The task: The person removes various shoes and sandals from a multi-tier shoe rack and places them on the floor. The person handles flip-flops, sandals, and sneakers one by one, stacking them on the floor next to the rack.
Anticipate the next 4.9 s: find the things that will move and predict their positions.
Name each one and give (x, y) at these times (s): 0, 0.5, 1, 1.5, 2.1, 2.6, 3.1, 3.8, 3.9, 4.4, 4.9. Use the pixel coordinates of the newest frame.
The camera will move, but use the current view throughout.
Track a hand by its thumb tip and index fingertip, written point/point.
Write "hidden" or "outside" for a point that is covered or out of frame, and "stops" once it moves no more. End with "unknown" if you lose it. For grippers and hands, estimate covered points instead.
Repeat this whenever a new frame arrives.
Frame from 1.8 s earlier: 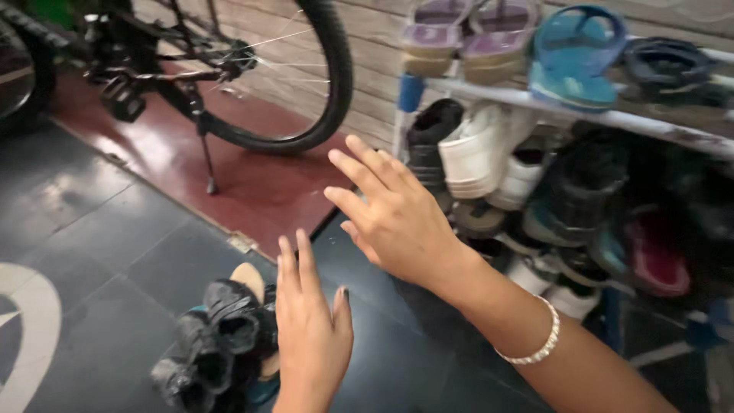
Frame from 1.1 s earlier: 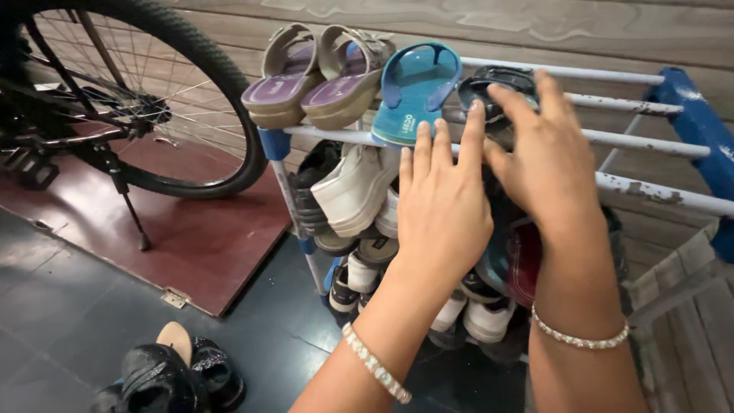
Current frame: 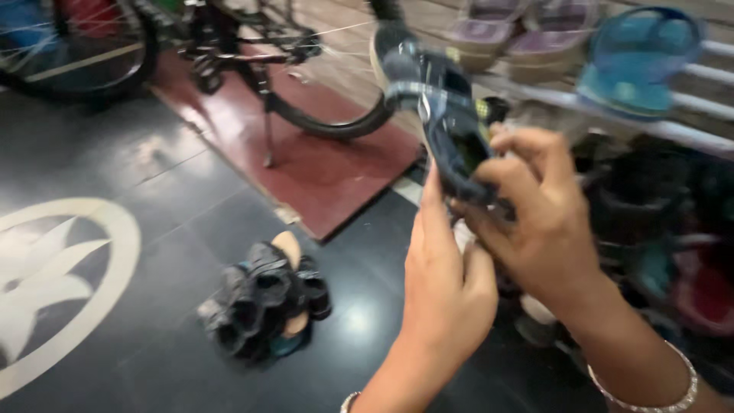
dark blue strapped sandal: (436, 115) (250, 247) (249, 280) (273, 269) (339, 278) (340, 282) (352, 278) stops
turquoise flip-flop with blue straps: (637, 63) (637, 63) (637, 63) (637, 63) (637, 63) (637, 63) (637, 63) (637, 63) (661, 45) (729, 29) (679, 0)
left hand: (470, 246)/(430, 161) (264, 322)/(242, 282) (266, 346)/(243, 314) (288, 333)/(270, 298) (343, 323)/(336, 300) (340, 334)/(335, 297) (440, 205)/(425, 140) (604, 165)/(631, 83) (604, 168)/(628, 87) (670, 156)/(711, 65) (639, 143)/(597, 67)
right hand: (459, 205)/(484, 172) (279, 296)/(279, 278) (275, 330)/(262, 310) (305, 301)/(300, 286) (350, 309)/(353, 302) (354, 300)/(350, 285) (418, 133)/(415, 100) (625, 100)/(619, 73) (623, 100)/(620, 75) (729, 89)/(724, 49) (678, 114)/(684, 62)

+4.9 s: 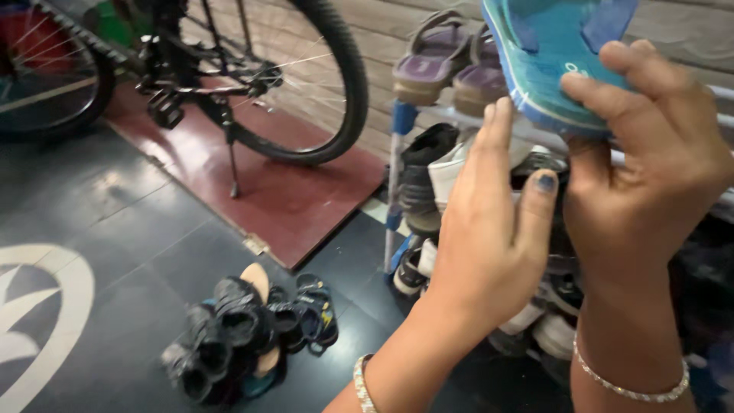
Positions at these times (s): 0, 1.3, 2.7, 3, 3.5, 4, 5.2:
turquoise flip-flop with blue straps: (559, 52) (299, 307) stops
purple sandal with beige straps: (482, 78) hidden (516, 61) (528, 65) (496, 40) (232, 225) outside
left hand: (543, 178)/(500, 110) (305, 362)/(285, 333) (472, 167)/(473, 100) (486, 164)/(482, 98) (444, 206)/(439, 122) (237, 304)/(236, 276) outside
right hand: (583, 146)/(575, 102) (327, 358)/(312, 343) (477, 107)/(498, 66) (484, 102)/(514, 70) (449, 137)/(486, 79) (256, 304)/(250, 262) outside

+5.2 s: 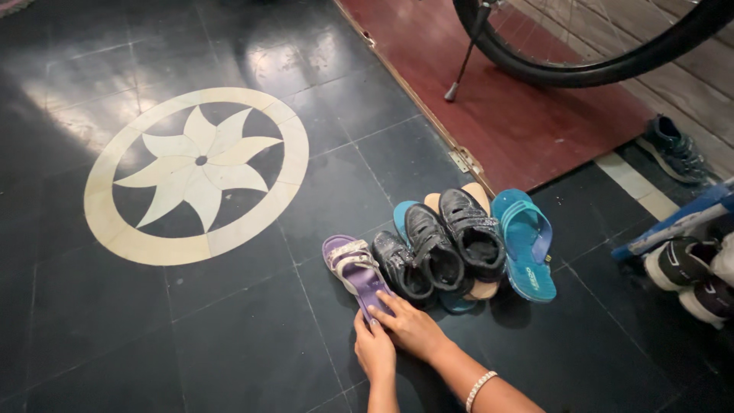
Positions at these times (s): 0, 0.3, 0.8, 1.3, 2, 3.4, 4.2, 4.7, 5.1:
purple sandal with beige straps: (358, 275) (364, 275) (379, 277) stops
purple sandal with beige straps: outside outside outside outside outside (466, 227) (397, 244) stops
left hand: (374, 318)/(363, 308) (378, 316)/(359, 306) (523, 260)/(491, 227) outside outside (444, 284)/(450, 269) (405, 298)/(394, 282) (477, 275)/(455, 238) (646, 308)/(638, 248)
right hand: (385, 329)/(373, 307) (394, 328)/(382, 305) (545, 276)/(520, 244) outside outside (487, 312)/(484, 277) (413, 306)/(403, 282) (501, 278)/(483, 242) outside

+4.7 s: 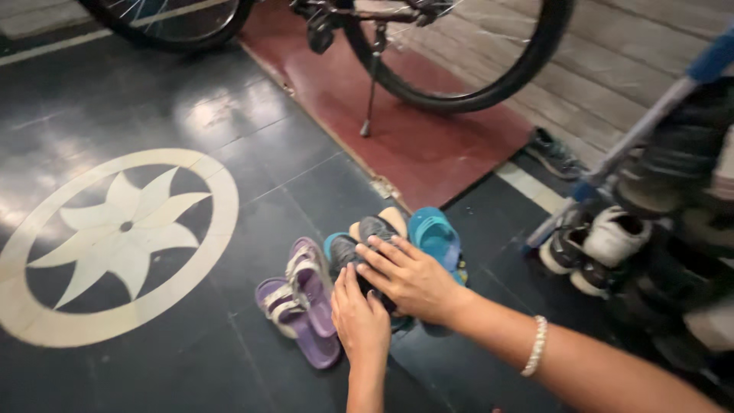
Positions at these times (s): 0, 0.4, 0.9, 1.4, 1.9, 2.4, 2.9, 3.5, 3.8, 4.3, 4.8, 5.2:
white sneaker: outside outside outside outside outside (708, 160) (552, 186) (409, 233) (352, 262) (334, 266) stops
left hand: (372, 294)/(348, 265) (481, 292)/(461, 246) (680, 219)/(690, 154) outside/(724, 137) outside (710, 274)/(684, 197) (596, 308)/(543, 235) (403, 295)/(377, 257) (358, 312)/(326, 288) (353, 327)/(326, 298) (366, 314)/(339, 284) (458, 301)/(429, 254)
right hand: (381, 292)/(361, 264) (512, 235)/(500, 196) (701, 175)/(724, 124) outside outside outside (611, 289)/(614, 267) (444, 288)/(435, 277) (388, 308)/(378, 302) (362, 306)/(354, 298) (368, 314)/(352, 291) (516, 271)/(495, 241)

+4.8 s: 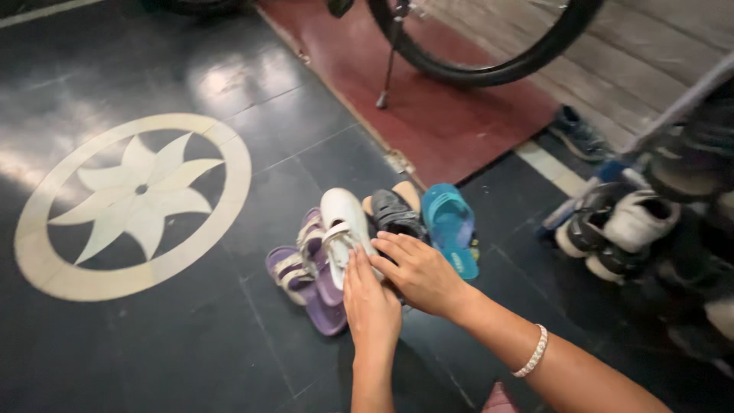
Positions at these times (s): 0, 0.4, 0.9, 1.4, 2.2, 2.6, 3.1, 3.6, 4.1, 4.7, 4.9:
black lace-up shoe: outside outside outside outside outside (629, 123) (453, 177) (442, 189) (427, 196) (449, 192) (447, 179)
left hand: (384, 279)/(358, 247) (485, 273)/(460, 222) outside outside outside (645, 286)/(643, 191) (463, 251)/(454, 204) (429, 250)/(422, 212) (425, 248)/(417, 228) (407, 251)/(404, 218) (439, 265)/(441, 219)
right hand: (387, 279)/(372, 255) (558, 245)/(539, 212) outside outside outside (662, 269)/(656, 244) (471, 233)/(473, 224) (451, 248)/(451, 232) (426, 243)/(424, 237) (450, 249)/(446, 227) (530, 255)/(514, 225)

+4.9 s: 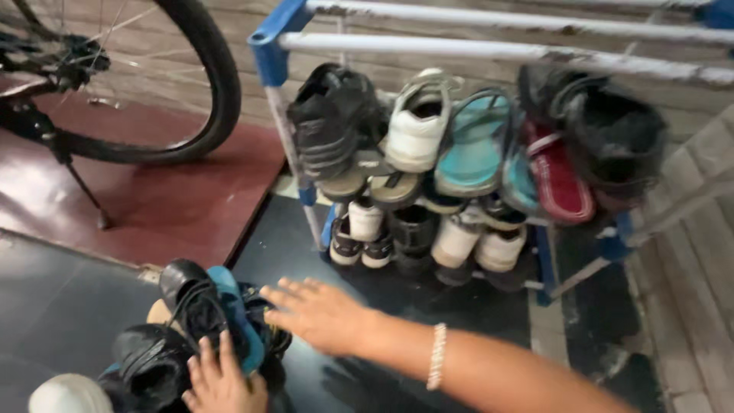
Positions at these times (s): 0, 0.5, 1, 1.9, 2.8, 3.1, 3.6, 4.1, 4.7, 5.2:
black lace-up shoe: (604, 128) (604, 128) (621, 94) (636, 207) (160, 338) (178, 319) stops
left hand: (257, 375)/(224, 335) (603, 228)/(598, 153) (651, 210)/(638, 136) outside/(727, 268) outside/(97, 393) (207, 387)/(161, 354) (211, 378)/(156, 349) (330, 364)/(302, 299) (528, 245)/(530, 178) (577, 230)/(565, 176)
right hand: (301, 328)/(268, 313) (650, 191)/(671, 128) (638, 155)/(650, 107) (729, 315)/outside (189, 381)/(182, 378) (196, 366)/(193, 362) (204, 387)/(164, 358) (362, 311)/(328, 267) (536, 206)/(541, 162) (586, 208)/(586, 161)

